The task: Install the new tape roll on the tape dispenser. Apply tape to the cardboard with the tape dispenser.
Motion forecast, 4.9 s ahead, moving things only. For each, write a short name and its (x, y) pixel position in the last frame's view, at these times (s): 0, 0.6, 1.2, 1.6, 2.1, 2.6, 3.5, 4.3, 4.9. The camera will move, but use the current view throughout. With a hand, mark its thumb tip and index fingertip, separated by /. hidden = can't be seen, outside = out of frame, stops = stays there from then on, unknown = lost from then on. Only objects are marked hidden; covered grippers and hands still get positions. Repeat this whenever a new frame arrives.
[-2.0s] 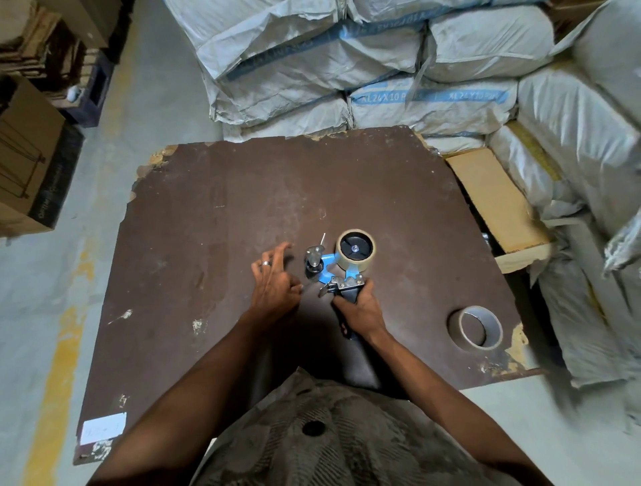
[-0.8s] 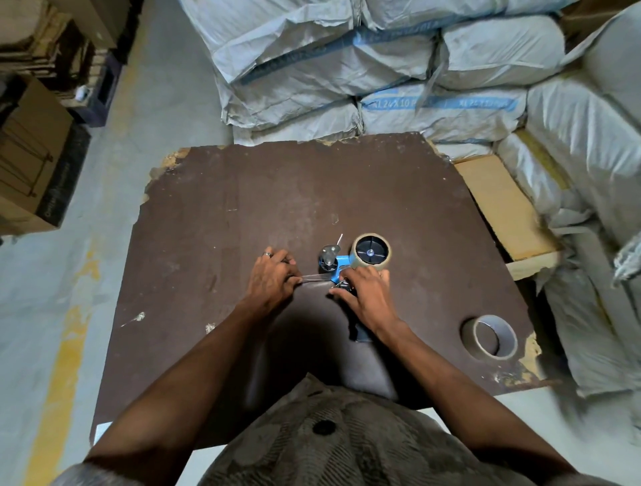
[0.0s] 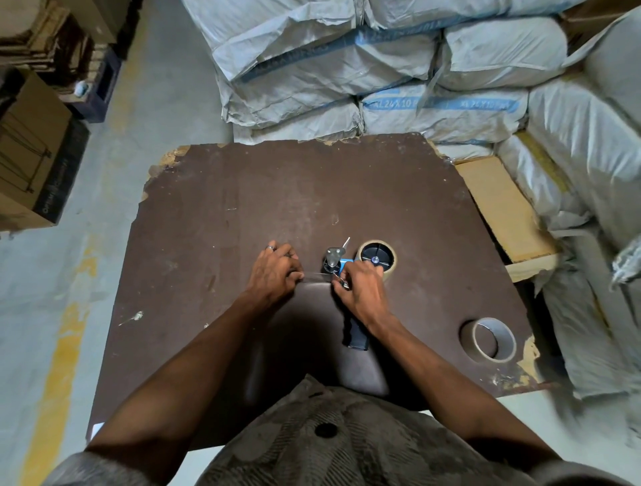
blue and black tape dispenser with tape roll: (351, 267) (352, 287) (358, 295) (351, 287) (335, 258) (327, 284) (327, 296) (332, 316) (338, 347)
left hand: (300, 275)/(297, 275) (291, 282)/(305, 281) (284, 298)/(311, 298) (284, 309)/(306, 289) (282, 326)/(286, 288) (281, 349)/(280, 301) (282, 357)/(283, 311) (283, 361)/(285, 315) (295, 363)/(295, 313)
right hand: (336, 285)/(346, 283) (340, 313)/(340, 316) (357, 309)/(357, 316) (343, 307)/(344, 310) (325, 282)/(332, 299) (320, 309)/(330, 330) (320, 324)/(336, 330) (322, 346)/(336, 354) (330, 380)/(341, 390)

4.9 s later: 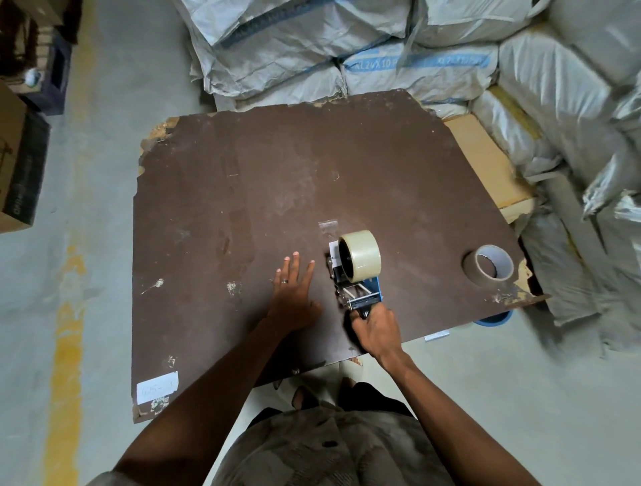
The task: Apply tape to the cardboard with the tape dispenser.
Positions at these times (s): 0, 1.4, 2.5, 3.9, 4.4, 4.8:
blue and black tape dispenser with tape roll: (358, 286) (369, 321) (381, 358) (389, 387) stops
left hand: (319, 306)/(312, 263) (328, 314)/(322, 285) (339, 328)/(343, 313) (343, 329)/(349, 304) stops
right hand: (354, 314)/(365, 323) (364, 352)/(375, 364) (378, 392)/(382, 407) (389, 433)/(394, 441) (386, 428)/(395, 429) (390, 435)/(394, 444)

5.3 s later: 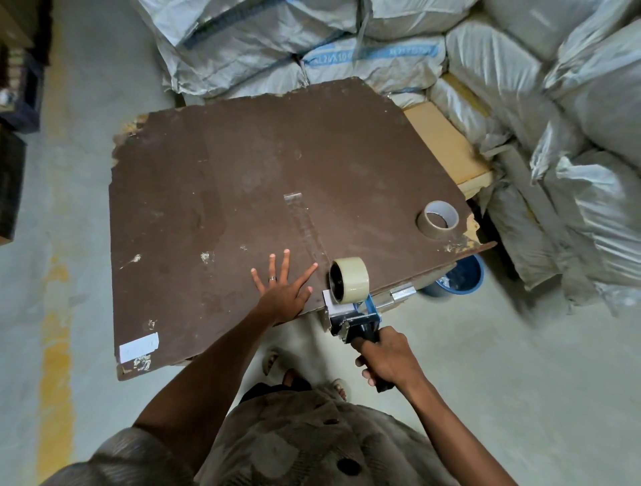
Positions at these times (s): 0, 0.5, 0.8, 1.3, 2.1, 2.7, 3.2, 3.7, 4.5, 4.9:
blue and black tape dispenser with tape roll: (354, 315) (368, 288) (361, 269) (352, 245) (353, 225) (348, 221) (347, 208) (370, 172) stops
left hand: (310, 283)/(313, 260) (310, 285)/(313, 260) (303, 282)/(293, 248) (305, 268)/(314, 248) (305, 255)/(316, 242) (308, 236)/(310, 233) (318, 225)/(318, 221) (340, 201)/(353, 191) (327, 185)/(333, 178) (328, 182)/(334, 182)
right hand: (359, 345)/(361, 352) (368, 311)/(367, 324) (358, 284)/(353, 300) (346, 257)/(338, 272) (350, 236)/(339, 249) (345, 230)/(334, 242) (343, 218)/(332, 230) (364, 183)/(355, 194) (375, 171)/(366, 177) (373, 173)/(362, 179)

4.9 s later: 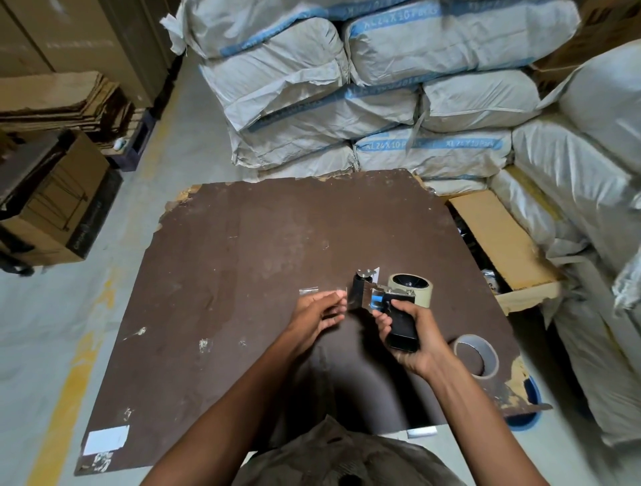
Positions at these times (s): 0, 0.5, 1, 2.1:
blue and black tape dispenser with tape roll: (389, 300) (377, 300) (371, 290) (356, 242)
left hand: (341, 297)/(347, 297) (328, 283)/(335, 285) (319, 264)/(325, 268) (297, 256)/(306, 257)
right hand: (389, 304)/(374, 310) (378, 303)/(361, 310) (383, 302)/(361, 310) (360, 243)/(346, 255)

